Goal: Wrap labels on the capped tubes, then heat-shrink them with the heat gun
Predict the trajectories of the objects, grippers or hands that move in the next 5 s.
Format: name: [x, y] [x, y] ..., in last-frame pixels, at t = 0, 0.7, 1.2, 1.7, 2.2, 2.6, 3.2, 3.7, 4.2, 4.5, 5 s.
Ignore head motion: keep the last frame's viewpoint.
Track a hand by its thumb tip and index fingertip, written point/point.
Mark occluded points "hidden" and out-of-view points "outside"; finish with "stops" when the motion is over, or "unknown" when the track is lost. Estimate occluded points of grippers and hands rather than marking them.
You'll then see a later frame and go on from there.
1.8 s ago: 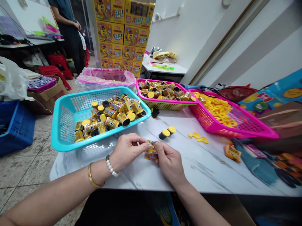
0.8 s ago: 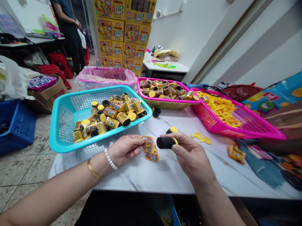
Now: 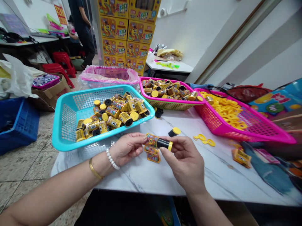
black tube with yellow cap: [164, 144] [152, 153] [152, 152] [152, 151] [151, 151] [152, 157] [149, 159] [147, 158] [150, 159] [148, 158] [151, 139]
yellow printed label sleeve: [151, 141] [148, 151] [148, 149] [148, 149] [149, 150] [150, 156] [148, 158] [147, 157] [150, 158] [148, 156] [151, 138]
left hand: [149, 138]/[147, 140] [160, 155]/[156, 150] [157, 144]/[152, 147] [158, 150]/[153, 149] [157, 151]/[154, 148] [154, 147]/[152, 152] [153, 144]/[149, 158] [156, 146]/[150, 159] [158, 148]/[147, 157] [155, 149]/[152, 157] [152, 138]/[150, 146]
right hand: [161, 148]/[167, 142] [156, 160]/[154, 146] [155, 158]/[154, 148] [155, 158]/[156, 148] [155, 156]/[156, 148] [160, 159]/[158, 153] [155, 163]/[152, 157] [154, 161]/[152, 161] [154, 164]/[153, 160] [154, 162]/[152, 158] [156, 146]/[153, 143]

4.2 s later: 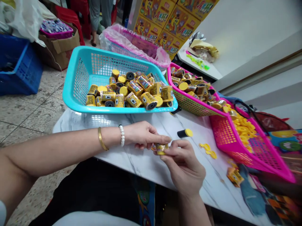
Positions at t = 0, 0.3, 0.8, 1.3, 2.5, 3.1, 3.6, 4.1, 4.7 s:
black tube with yellow cap: [161, 149] [160, 148] [171, 130] [188, 73] [162, 133] [164, 141] [163, 144] [161, 145] [162, 133]
yellow printed label sleeve: [161, 148] [160, 146] [171, 129] [188, 71] [162, 133] [163, 141] [163, 144] [161, 145] [163, 132]
left hand: [180, 142]/[157, 146] [178, 142]/[162, 148] [178, 130]/[163, 137] [178, 128]/[162, 130] [177, 121]/[161, 136] [177, 146]/[163, 147] [178, 136]/[165, 144] [178, 139]/[165, 141] [173, 121]/[169, 132]
right hand: [162, 154]/[165, 151] [161, 152]/[163, 149] [173, 139]/[173, 135] [193, 82]/[196, 81] [166, 137]/[166, 130] [155, 147]/[165, 129] [159, 147]/[163, 133] [156, 146]/[157, 135] [161, 137]/[165, 125]

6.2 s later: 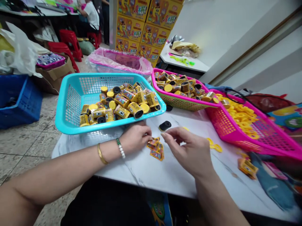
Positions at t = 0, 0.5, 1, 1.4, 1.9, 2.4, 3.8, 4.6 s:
black tube with yellow cap: [165, 126] [165, 126] [165, 126] [165, 126] [165, 126] [165, 126] [165, 126] [174, 126]
yellow printed label sleeve: [153, 144] [157, 141] [153, 146] [155, 141] [154, 146] [159, 129] [155, 134] [150, 131]
left hand: [151, 138]/[151, 140] [159, 135]/[153, 133] [157, 140]/[155, 142] [162, 141]/[150, 145] [162, 145]/[153, 143] [163, 128]/[155, 133] [162, 133]/[157, 136] [148, 129]/[150, 130]
right hand: [164, 133]/[166, 135] [161, 135]/[161, 140] [156, 144]/[156, 149] [159, 138]/[158, 145] [156, 151]/[159, 156] [159, 131]/[156, 136] [159, 138]/[159, 150] [168, 130]/[168, 121]

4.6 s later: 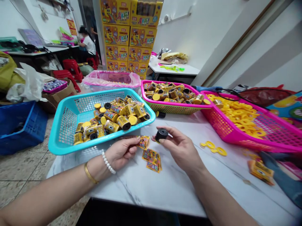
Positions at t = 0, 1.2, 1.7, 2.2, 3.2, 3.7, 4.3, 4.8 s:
black tube with yellow cap: [161, 135] [154, 151] [146, 146] [146, 146] [143, 147] [144, 143] [142, 119] hidden
yellow printed label sleeve: [144, 142] [142, 146] [142, 146] [142, 145] [139, 145] [142, 143] [140, 117] hidden
left hand: [140, 140]/[141, 141] [154, 148]/[147, 146] [156, 151]/[150, 145] [150, 148]/[147, 146] [148, 141]/[142, 146] [145, 135]/[144, 144] [143, 131]/[148, 144] [148, 147]/[144, 151]
right hand: [157, 139]/[157, 130] [150, 156]/[147, 143] [147, 152]/[147, 141] [152, 151]/[151, 144] [141, 150]/[148, 148] unknown

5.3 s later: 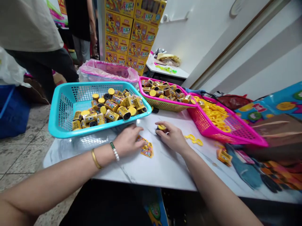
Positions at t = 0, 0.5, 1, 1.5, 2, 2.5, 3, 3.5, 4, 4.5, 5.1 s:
black tube with yellow cap: [160, 129] [160, 129] [160, 129] [160, 129] [160, 129] [160, 129] [161, 128] [163, 127] [155, 131] [154, 133] [147, 137]
yellow printed label sleeve: hidden hidden [144, 143] [148, 138] [147, 138] [145, 135] [143, 135] [143, 131] [142, 130] [143, 131] [139, 136]
left hand: [144, 141]/[143, 135] [140, 137]/[140, 136] [142, 136]/[143, 137] [143, 132]/[140, 138] [147, 130]/[142, 142] [146, 136]/[146, 136] [143, 132]/[142, 136] [141, 130]/[141, 128] [139, 131]/[140, 130] [140, 128]/[140, 129] [151, 138]/[144, 138]
right hand: [157, 131]/[156, 124] [161, 134]/[158, 135] [146, 136]/[145, 141] [148, 134]/[151, 144] [151, 131]/[149, 143] [146, 136]/[148, 147] [155, 131]/[156, 128] [168, 129]/[162, 123] [159, 131]/[155, 127] [156, 135]/[155, 131] [150, 141]/[150, 134]

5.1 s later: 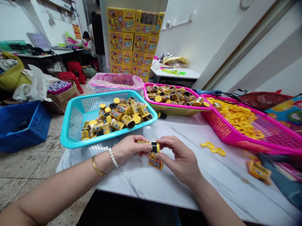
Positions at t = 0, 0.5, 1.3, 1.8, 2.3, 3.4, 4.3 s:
black tube with yellow cap: [152, 148] [150, 148] [150, 156] [147, 157] [145, 158] hidden hidden
yellow printed label sleeve: [145, 146] [148, 147] [151, 155] [149, 155] [146, 156] hidden hidden
black tube with yellow cap: [162, 116] [162, 116] [162, 116] [162, 116] [162, 116] [162, 119] [167, 139]
left hand: [156, 148]/[150, 147] [156, 144]/[152, 146] [151, 143]/[149, 151] [154, 145]/[148, 154] [151, 142]/[148, 154] [146, 147]/[146, 145] [142, 147]/[143, 144]
right hand: [157, 152]/[156, 143] [156, 152]/[155, 147] [156, 158]/[154, 150] [155, 159]/[155, 157] [152, 161]/[148, 157] [157, 121]/[158, 118] [155, 127]/[152, 124]

